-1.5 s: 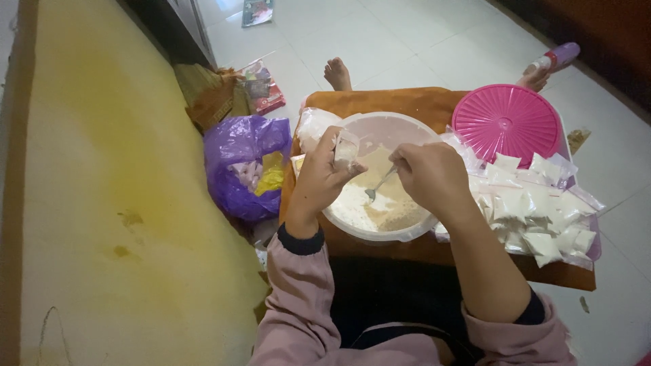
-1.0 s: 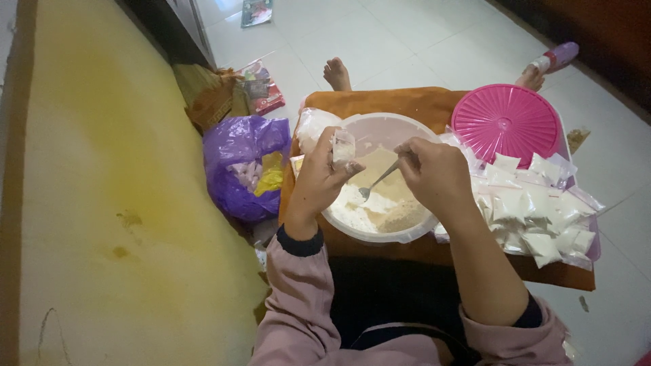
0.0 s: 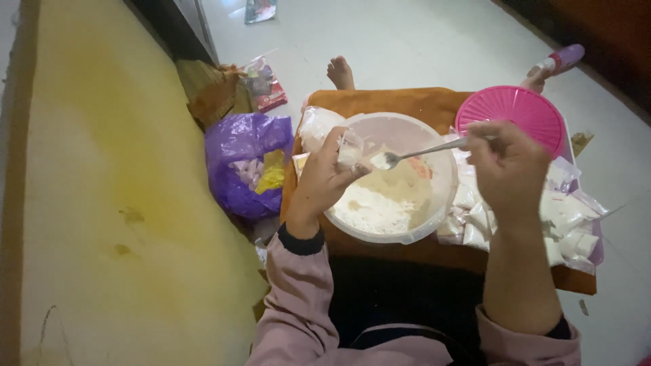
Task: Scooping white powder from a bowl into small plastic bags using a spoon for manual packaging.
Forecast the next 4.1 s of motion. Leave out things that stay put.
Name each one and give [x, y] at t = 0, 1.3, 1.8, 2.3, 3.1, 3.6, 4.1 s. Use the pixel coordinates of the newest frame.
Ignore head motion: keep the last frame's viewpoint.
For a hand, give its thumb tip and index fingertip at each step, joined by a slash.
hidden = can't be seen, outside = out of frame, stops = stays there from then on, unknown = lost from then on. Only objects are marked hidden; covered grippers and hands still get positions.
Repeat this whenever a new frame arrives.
metal spoon: [432, 149] [477, 139] [480, 141] [456, 140] [433, 138] [392, 162] [394, 160]
small clear plastic bag: [351, 153] [369, 161] [370, 161] [370, 164] [352, 150] stops
left hand: [371, 167]/[356, 135] [380, 178]/[363, 146] [381, 178]/[363, 145] [382, 182]/[366, 147] [370, 156]/[355, 149] [367, 150]/[358, 137] [367, 150]/[356, 142]
right hand: [475, 138]/[472, 128] [535, 126]/[535, 117] [538, 123]/[535, 119] [520, 125]/[520, 117] [500, 143]/[502, 156] [408, 150]/[408, 153] [404, 150]/[402, 150]

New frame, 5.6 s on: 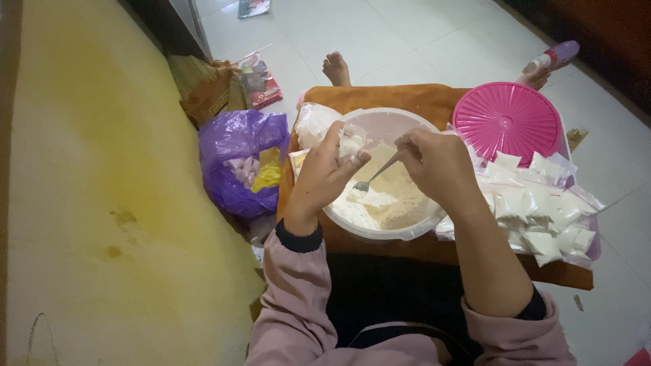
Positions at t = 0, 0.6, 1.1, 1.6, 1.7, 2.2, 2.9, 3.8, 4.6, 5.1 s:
metal spoon: [382, 170] [442, 138] [463, 135] [416, 140] [398, 147] [425, 136] [404, 178] hidden hidden hidden
small clear plastic bag: [352, 143] [355, 144] [361, 150] [363, 151] [357, 147] [353, 142] [354, 142] [365, 150] [383, 160] [381, 160]
left hand: [366, 152]/[357, 136] [368, 158]/[355, 133] [374, 164]/[357, 134] [377, 167]/[357, 141] [374, 161]/[357, 134] [368, 153]/[352, 128] [372, 153]/[352, 138] [376, 167]/[359, 134] [370, 158]/[368, 155] [367, 161]/[365, 159]
right hand: [401, 150]/[401, 143] [497, 121]/[495, 111] [527, 115]/[527, 113] [465, 122]/[465, 128] [442, 142]/[443, 147] [490, 137]/[494, 161] [421, 174]/[416, 171] [376, 156]/[380, 155] [401, 153]/[401, 155] [398, 154]/[400, 154]

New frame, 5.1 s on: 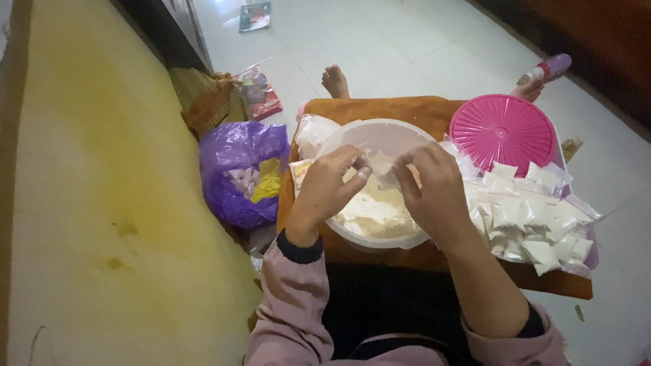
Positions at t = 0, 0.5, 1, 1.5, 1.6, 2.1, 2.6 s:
right hand: [397, 164]/[399, 164] [393, 170]/[395, 168] [388, 177]/[393, 176] [385, 175]/[391, 176] [399, 158]/[400, 163] [398, 168]/[401, 155] [389, 171]/[390, 169]

